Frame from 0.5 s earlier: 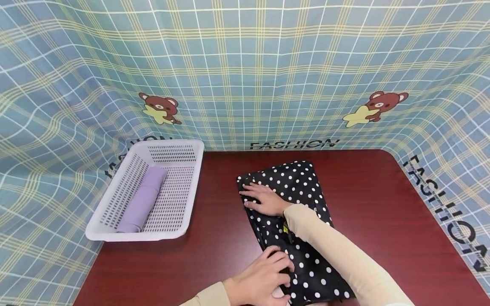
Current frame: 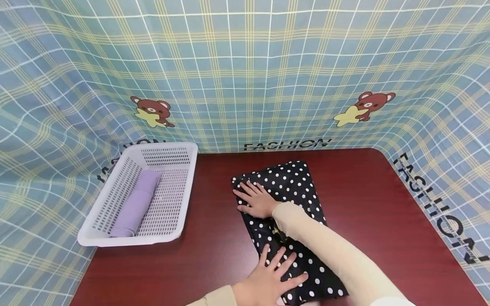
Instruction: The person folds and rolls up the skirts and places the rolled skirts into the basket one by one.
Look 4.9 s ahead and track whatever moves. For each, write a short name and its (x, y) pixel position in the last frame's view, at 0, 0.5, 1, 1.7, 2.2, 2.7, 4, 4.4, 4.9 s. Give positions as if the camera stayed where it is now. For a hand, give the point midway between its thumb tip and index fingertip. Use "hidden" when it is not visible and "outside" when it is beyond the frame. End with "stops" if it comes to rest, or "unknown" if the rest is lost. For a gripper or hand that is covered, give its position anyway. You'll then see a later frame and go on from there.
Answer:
black skirt with white polka dots: (287, 225) (278, 216) (274, 213) (271, 207) (269, 206) (269, 206) (262, 213) (265, 211) (265, 215)
left hand: (302, 293) (290, 278) (286, 262) (277, 248) (276, 245) (284, 248) (279, 244) (275, 241) (271, 241)
right hand: (238, 200) (299, 265) (308, 271) (299, 244) (303, 240) (300, 241) (285, 233) (291, 240) (284, 232)

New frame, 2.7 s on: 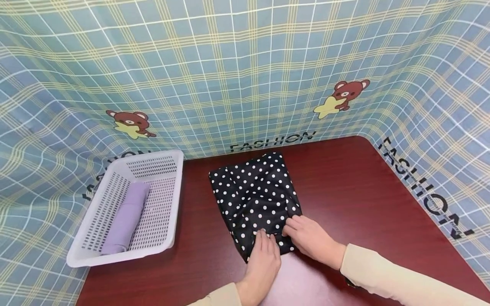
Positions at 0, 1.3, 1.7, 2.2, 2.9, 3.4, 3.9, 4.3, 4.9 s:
black skirt with white polka dots: (256, 205) (252, 212) (253, 210) (255, 215) (258, 221) (261, 224) (263, 227) (263, 229) (260, 230)
left hand: (275, 245) (270, 242) (266, 239) (262, 239) (265, 243) (265, 244) (265, 241) (259, 240) (250, 237)
right hand: (289, 236) (275, 230) (280, 236) (275, 229) (275, 235) (280, 240) (275, 234) (274, 232) (269, 224)

